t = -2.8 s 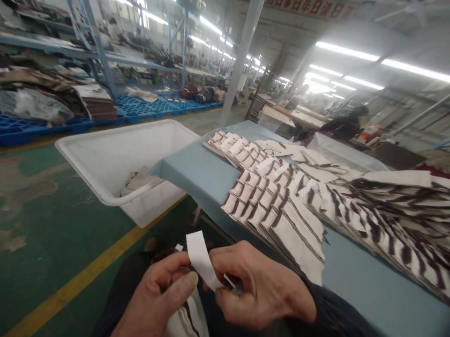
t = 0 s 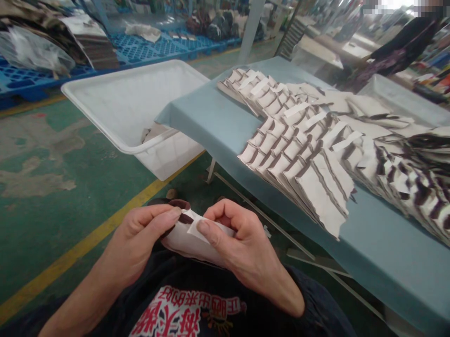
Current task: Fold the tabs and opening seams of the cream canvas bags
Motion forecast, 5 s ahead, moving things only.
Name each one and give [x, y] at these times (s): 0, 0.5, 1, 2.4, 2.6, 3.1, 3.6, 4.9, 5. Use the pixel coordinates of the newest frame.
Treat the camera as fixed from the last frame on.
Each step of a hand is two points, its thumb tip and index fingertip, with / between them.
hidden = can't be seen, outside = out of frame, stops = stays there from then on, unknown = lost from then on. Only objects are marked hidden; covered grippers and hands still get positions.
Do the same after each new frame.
cream canvas bag with brown lining: [193, 242] [188, 242] [184, 242] [173, 248] [173, 248] [176, 249] [180, 235] [199, 253] [203, 267]
white fabric strip: [200, 227] [190, 223] [186, 222] [183, 225] [184, 226] [187, 225] [188, 222] [194, 250] [203, 261]
right hand: [188, 224]/[201, 233] [186, 218]/[194, 230] [189, 214]/[190, 224] [180, 224]/[189, 232] [181, 223]/[189, 234] [180, 224]/[191, 235] [177, 221]/[192, 229] [196, 225]/[208, 195] [192, 246]/[197, 200]

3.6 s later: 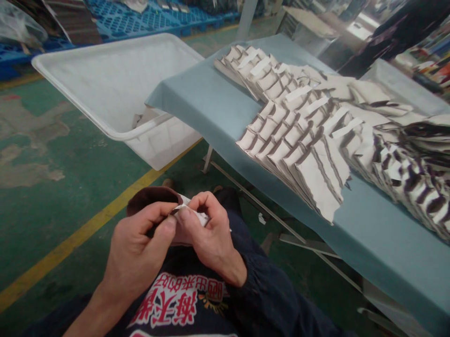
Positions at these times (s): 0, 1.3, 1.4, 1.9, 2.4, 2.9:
cream canvas bag with brown lining: [176, 223] [197, 240] [202, 254] [200, 251] [204, 246] [197, 259]
white fabric strip: [184, 210] [192, 237] [202, 247] [198, 246] [191, 255] [197, 271]
left hand: [175, 217]/[184, 220] [178, 205]/[192, 223] [182, 205]/[197, 225] [179, 212]/[186, 216] [173, 218]/[194, 221] [193, 218]/[164, 244]
right hand: [172, 208]/[189, 217] [193, 211]/[205, 180] [189, 233]/[193, 184] [177, 236]/[210, 222] [168, 237]/[205, 225] [193, 232]/[200, 238]

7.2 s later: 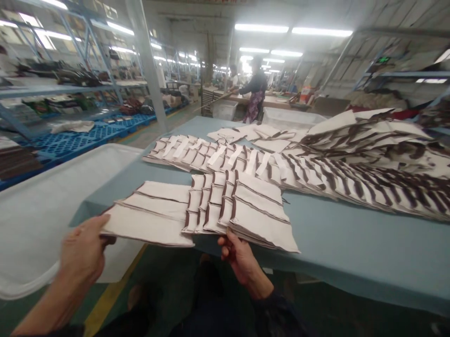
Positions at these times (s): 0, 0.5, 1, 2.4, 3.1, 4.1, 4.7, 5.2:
cream canvas bag with brown lining: [151, 213] [148, 266] outside outside outside outside outside outside
right hand: [224, 225]/[220, 235] [146, 308]/[147, 311] outside unknown

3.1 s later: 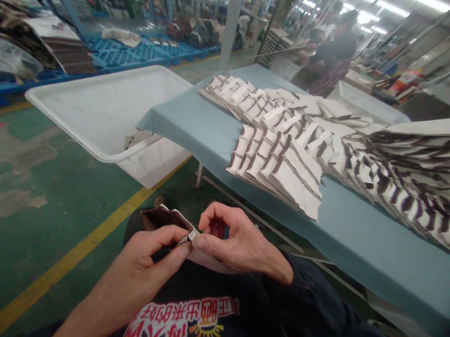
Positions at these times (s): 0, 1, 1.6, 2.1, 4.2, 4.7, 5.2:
cream canvas bag with brown lining: [191, 243] [192, 253] [183, 238] [176, 237] [182, 236] [190, 217] [218, 208]
left hand: [191, 240]/[192, 260] [190, 241]/[183, 258] [191, 232]/[188, 245] [180, 226]/[181, 240] unknown
right hand: [167, 251]/[200, 236] [168, 250]/[194, 236] [182, 236]/[194, 236] [179, 241]/[184, 238] [193, 243]/[197, 244] [169, 230]/[196, 230] [202, 226]/[210, 182]

